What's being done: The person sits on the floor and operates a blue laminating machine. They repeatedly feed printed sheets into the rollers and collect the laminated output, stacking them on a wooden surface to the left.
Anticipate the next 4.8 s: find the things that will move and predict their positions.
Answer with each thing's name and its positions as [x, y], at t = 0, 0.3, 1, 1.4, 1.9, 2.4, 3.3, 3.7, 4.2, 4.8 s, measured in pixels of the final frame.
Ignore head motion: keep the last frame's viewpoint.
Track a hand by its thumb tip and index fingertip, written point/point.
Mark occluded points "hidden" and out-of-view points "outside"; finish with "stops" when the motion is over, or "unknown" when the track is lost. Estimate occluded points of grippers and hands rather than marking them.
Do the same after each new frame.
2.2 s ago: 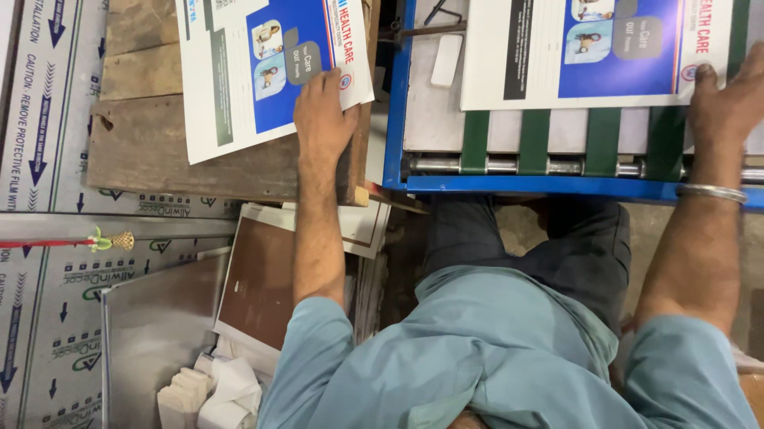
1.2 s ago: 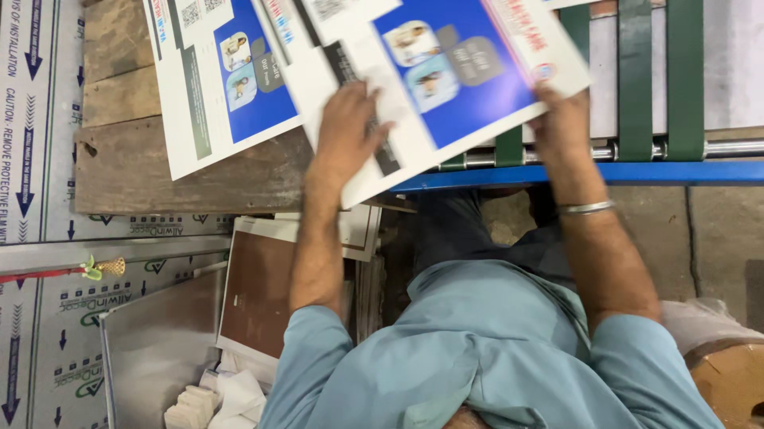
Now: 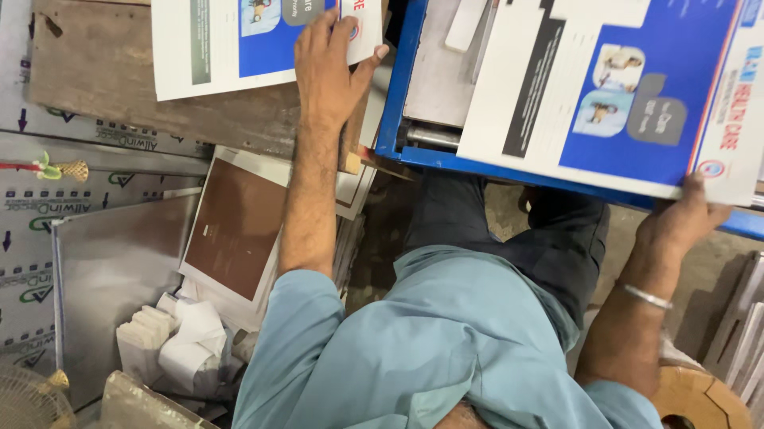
printed health care sheet: [621, 72] [622, 77] [665, 51] [670, 26] [670, 26] hidden hidden hidden hidden hidden
printed health care sheet: [263, 36] [263, 36] [263, 36] outside [343, 13] [365, 33] [357, 36] [431, 53] [651, 52] [650, 6]
left hand: [386, 53]/[354, 20] [377, 66]/[359, 23] [379, 61]/[362, 26] [362, 62]/[354, 26] [423, 58]/[425, 19] [454, 44]/[450, 9] [450, 66]/[445, 35] [524, 145]/[529, 94] [393, 59]/[371, 15] [391, 59]/[381, 23]
right hand: [695, 171]/[715, 156] [687, 178]/[709, 158] [710, 125]/[696, 117] [670, 137]/[662, 130] [463, 143]/[430, 139] [434, 163]/[396, 158] [425, 194]/[401, 185] [557, 111]/[547, 87] [733, 115]/[755, 105] [741, 33]/[737, 25]

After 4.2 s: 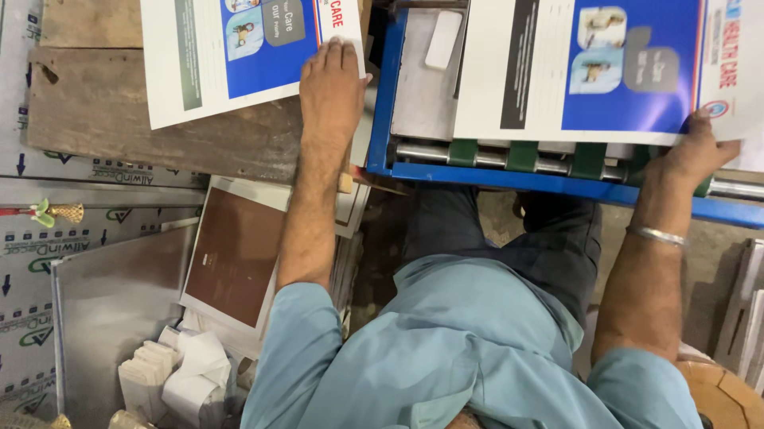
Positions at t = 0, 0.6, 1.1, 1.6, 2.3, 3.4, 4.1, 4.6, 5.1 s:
printed health care sheet: [615, 54] [609, 12] outside hidden hidden hidden hidden hidden hidden
printed health care sheet: [251, 45] [251, 45] [251, 45] [230, 75] [552, 23] [587, 31] [590, 5] [590, 5] hidden
printed health care sheet: hidden hidden hidden hidden [249, 67] [249, 67] [254, 59] [357, 67] [538, 48]
left hand: [372, 79]/[348, 40] [370, 79]/[358, 46] [360, 85]/[339, 50] [313, 38]/[313, 35] [360, 68]/[341, 41] [354, 71]/[333, 35] [346, 73]/[334, 41] [453, 94]/[449, 52] [384, 82]/[368, 37]
right hand: [700, 106]/[719, 95] [697, 31]/[693, 23] [664, 23]/[649, 22] [559, 62]/[543, 59] [684, 57]/[664, 41] [687, 71]/[694, 52] [620, 96]/[609, 95] [499, 102]/[481, 78] [683, 87]/[670, 67]

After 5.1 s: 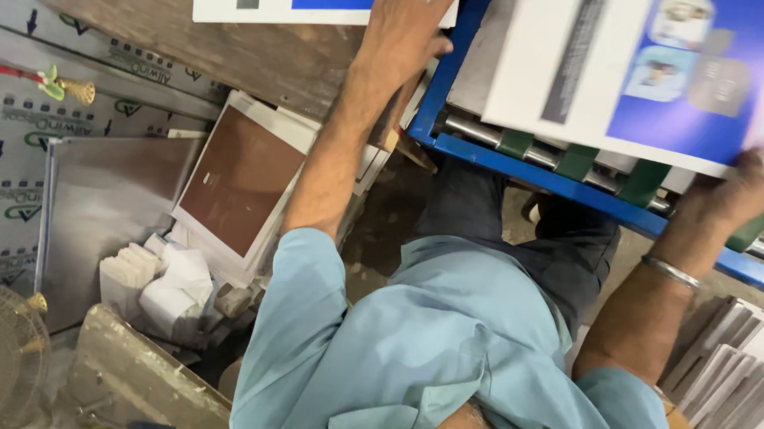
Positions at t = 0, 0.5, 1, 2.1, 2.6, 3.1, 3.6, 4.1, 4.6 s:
printed health care sheet: [639, 62] [669, 96] [719, 107] outside outside outside hidden hidden hidden
printed health care sheet: [310, 10] [310, 10] [310, 10] [310, 10] outside [541, 43] [714, 86] [674, 128] [704, 101]
left hand: [459, 49]/outside [444, 34]/[460, 5] [450, 20]/outside [460, 15]/outside outside [514, 129]/[524, 74] [435, 36]/outside [441, 48]/outside [459, 42]/[458, 1]
right hand: [758, 148]/[752, 123] [745, 201]/[754, 183] [730, 221]/[758, 209] outside [663, 171]/[655, 156] [650, 128]/[666, 103] outside [721, 246]/[743, 234] outside

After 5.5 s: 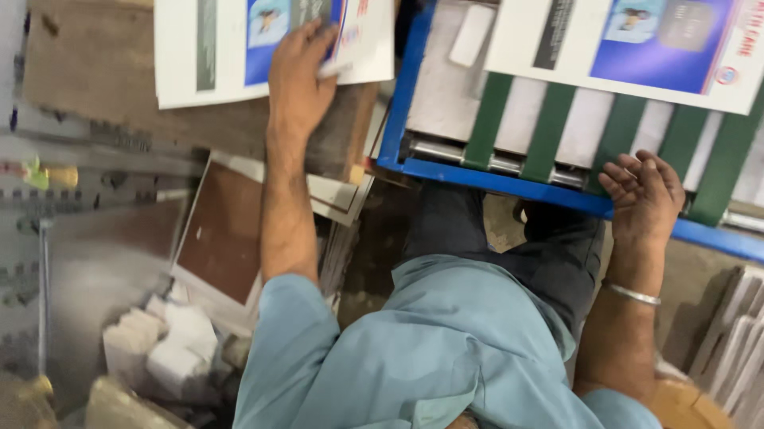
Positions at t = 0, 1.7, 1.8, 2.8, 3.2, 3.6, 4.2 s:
printed health care sheet: [263, 42] [549, 97] [555, 103] [459, 150] [438, 134] [438, 134] hidden
printed health care sheet: hidden [259, 92] [259, 92] [315, 78] [315, 76] [311, 75] [364, 98]
left hand: [329, 69]/[333, 27] [377, 78]/[363, 51] [367, 76]/[354, 48] [386, 84]/[362, 47] [385, 86]/[360, 48] [377, 90]/[368, 57] [490, 156]/[497, 121]
right hand: [651, 161]/[642, 153] [727, 168]/[718, 153] [711, 184]/[718, 166] [706, 154]/[681, 136] [698, 164]/[678, 154] [654, 168]/[643, 156] [529, 145]/[517, 122]

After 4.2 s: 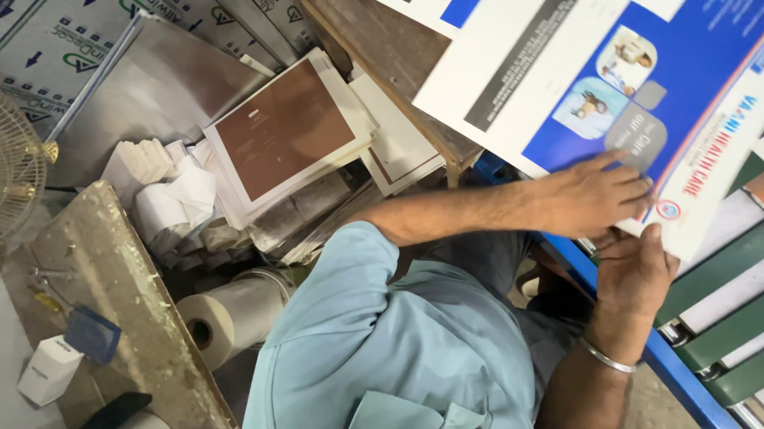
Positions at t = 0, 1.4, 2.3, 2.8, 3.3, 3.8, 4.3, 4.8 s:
printed health care sheet: [609, 83] outside outside outside hidden hidden hidden hidden
printed health care sheet: [436, 12] [436, 12] [445, 18] [566, 93] [733, 178] [736, 213] [716, 243] [738, 212]
left hand: [607, 216]/[641, 190] [540, 74]/[564, 36] [533, 74]/[557, 36] [606, 202]/[648, 154] [565, 85]/[579, 33] [552, 70]/[572, 49] [574, 83]/[563, 46] [561, 89]/[571, 42]
right hand: [658, 229]/[659, 203] [750, 351]/outside [739, 308]/[739, 297] [661, 201]/[666, 178] outside outside [712, 385]/[736, 377] [760, 350]/outside

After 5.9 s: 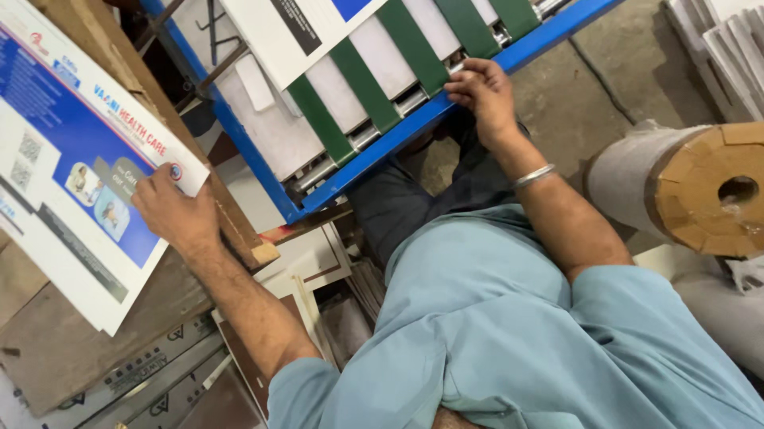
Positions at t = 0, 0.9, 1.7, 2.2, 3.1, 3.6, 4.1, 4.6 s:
printed health care sheet: [78, 173] [46, 213] [334, 63] [338, 89] [288, 10] [288, 10] [288, 10] hidden
printed health care sheet: hidden [136, 157] [136, 157] [109, 174] [59, 204] [55, 208] [123, 188] [298, 71]
left hand: [207, 179]/[171, 169] [150, 202]/[127, 189] [211, 180]/[161, 175] unknown
right hand: [471, 73]/[467, 63] [355, 74]/[332, 85] [473, 8]/[452, 3] [483, 60]/[482, 46] [464, 65]/[457, 63] [441, 94]/[435, 91] [317, 151]/[305, 142] [423, 41]/[425, 10]

